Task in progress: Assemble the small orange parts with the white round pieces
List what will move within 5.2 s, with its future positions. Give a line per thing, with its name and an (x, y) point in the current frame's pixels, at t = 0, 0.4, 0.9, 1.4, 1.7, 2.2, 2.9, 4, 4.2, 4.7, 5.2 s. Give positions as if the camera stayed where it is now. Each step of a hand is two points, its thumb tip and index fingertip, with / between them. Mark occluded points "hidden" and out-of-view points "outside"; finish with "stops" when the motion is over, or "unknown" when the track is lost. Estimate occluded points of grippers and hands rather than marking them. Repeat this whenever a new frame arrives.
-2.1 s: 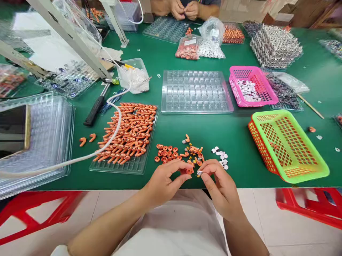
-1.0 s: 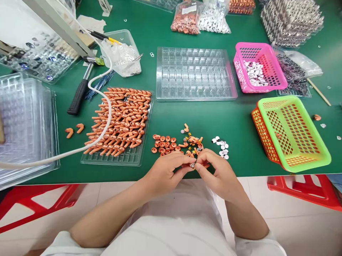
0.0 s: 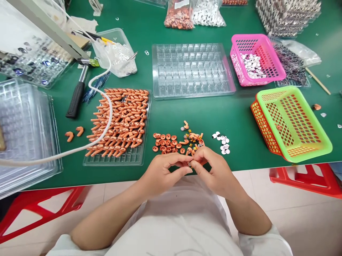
small orange round cap: (189, 164) (189, 168) (190, 166) (188, 164) (191, 165) (193, 169) (201, 167) (194, 165) (196, 162) (197, 158) (195, 161)
orange stem part with white disc: (191, 164) (193, 165) (199, 161) (197, 162) (198, 163) (199, 165) (198, 166) (199, 164) (199, 163) (198, 161) (196, 164)
left hand: (189, 167)/(194, 161) (189, 166)/(190, 165) (186, 165)/(194, 166) (183, 163)/(191, 163) (188, 162)/(194, 162) (190, 167)/(196, 167) (194, 165)/(201, 163) (192, 168)/(201, 166) (196, 165)/(200, 161) (199, 162)/(197, 155) (196, 164)/(197, 156)
right hand: (193, 162)/(195, 166) (195, 163)/(192, 160) (196, 163)/(194, 159) (196, 164)/(192, 162) (197, 169)/(193, 162) (200, 169)/(197, 163) (206, 161)/(205, 163) (200, 170)/(191, 167) (202, 163)/(200, 164) (202, 162)/(200, 163) (199, 164)/(199, 164)

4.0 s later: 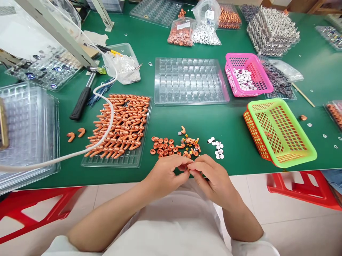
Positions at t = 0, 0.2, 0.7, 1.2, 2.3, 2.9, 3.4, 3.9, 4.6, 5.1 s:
small orange round cap: (189, 168) (191, 164) (192, 161) (190, 164) (190, 162) (188, 171) (187, 173) (187, 174) (185, 167) (190, 161)
orange stem part with white disc: (193, 166) (194, 166) (193, 163) (190, 166) (191, 164) (189, 165) (188, 167) (189, 169) (187, 162) (191, 163)
left hand: (188, 170)/(195, 169) (191, 168)/(195, 164) (194, 165)/(192, 158) (191, 166)/(192, 159) (189, 166)/(193, 161) (188, 169)/(191, 164) (187, 169)/(191, 164) (187, 171)/(191, 168) (185, 163)/(188, 160) (190, 160)/(193, 157)
right hand: (195, 172)/(186, 169) (197, 166)/(195, 167) (197, 165)/(195, 165) (194, 167)/(193, 167) (193, 163)/(195, 164) (190, 166)/(192, 166) (193, 166)/(191, 164) (193, 168)/(193, 167) (188, 176)/(191, 165) (193, 168)/(191, 164)

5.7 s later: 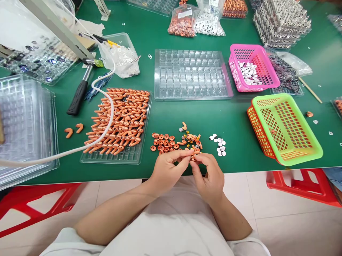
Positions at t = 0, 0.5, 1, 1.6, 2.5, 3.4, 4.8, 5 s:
small orange round cap: (192, 157) (193, 156) (192, 163) (192, 169) (191, 169) (192, 167) stops
left hand: (190, 158)/(195, 153) (188, 160)/(197, 153) (191, 166)/(193, 163) (190, 172)/(194, 170) (187, 171)/(193, 170) (186, 169)/(193, 170) stops
right hand: (195, 163)/(192, 158) (195, 161)/(194, 155) (195, 168)/(195, 160) (195, 172)/(194, 165) stops

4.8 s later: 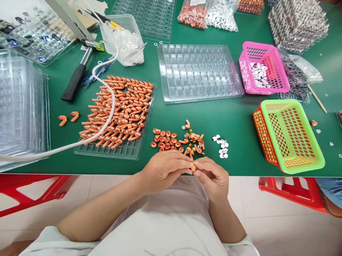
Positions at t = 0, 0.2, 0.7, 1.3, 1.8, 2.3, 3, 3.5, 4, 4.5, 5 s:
left hand: (189, 168)/(195, 169) (189, 169)/(195, 170) (188, 168)/(194, 170) (186, 167)/(194, 169) (184, 170)/(195, 168) (183, 169)/(195, 167) (183, 171)/(195, 169) (189, 171)/(191, 159) (191, 179)/(186, 177) (193, 175)/(192, 171) (192, 169)/(195, 168)
right hand: (196, 173)/(197, 166) (196, 172)/(196, 165) (196, 171)/(196, 165) (196, 171)/(195, 164) (193, 173)/(193, 164) (194, 171)/(193, 167) (192, 173)/(191, 172) (197, 173)/(195, 169) (194, 180)/(188, 175) (197, 175)/(191, 171) (196, 170)/(195, 164)

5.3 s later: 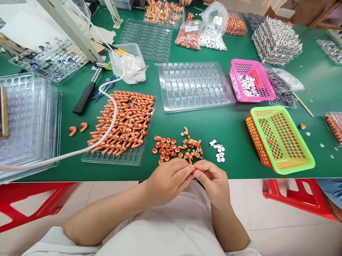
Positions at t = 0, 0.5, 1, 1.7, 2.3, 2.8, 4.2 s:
left hand: (191, 176)/(197, 171) (190, 171)/(200, 167) (191, 169)/(199, 167) (192, 171)/(195, 170) (193, 171)/(195, 171) (193, 168)/(197, 170) (193, 175)/(195, 179)
right hand: (195, 172)/(195, 170) (197, 169)/(196, 167) (198, 169)/(198, 167) (198, 168)/(195, 162) (198, 169)/(196, 163) (198, 170)/(197, 163) (197, 176)/(197, 171)

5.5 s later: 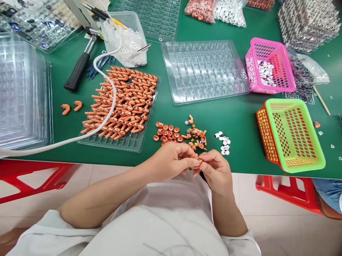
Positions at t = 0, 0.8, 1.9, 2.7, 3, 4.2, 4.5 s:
orange stem part with white disc: (196, 165) (195, 158) (197, 154) hidden hidden hidden hidden
left hand: (199, 163)/(196, 167) (197, 162)/(196, 169) (201, 159)/(199, 158) (196, 163)/(202, 164) (195, 166)/(202, 165) (192, 166)/(198, 165) (191, 167)/(198, 165)

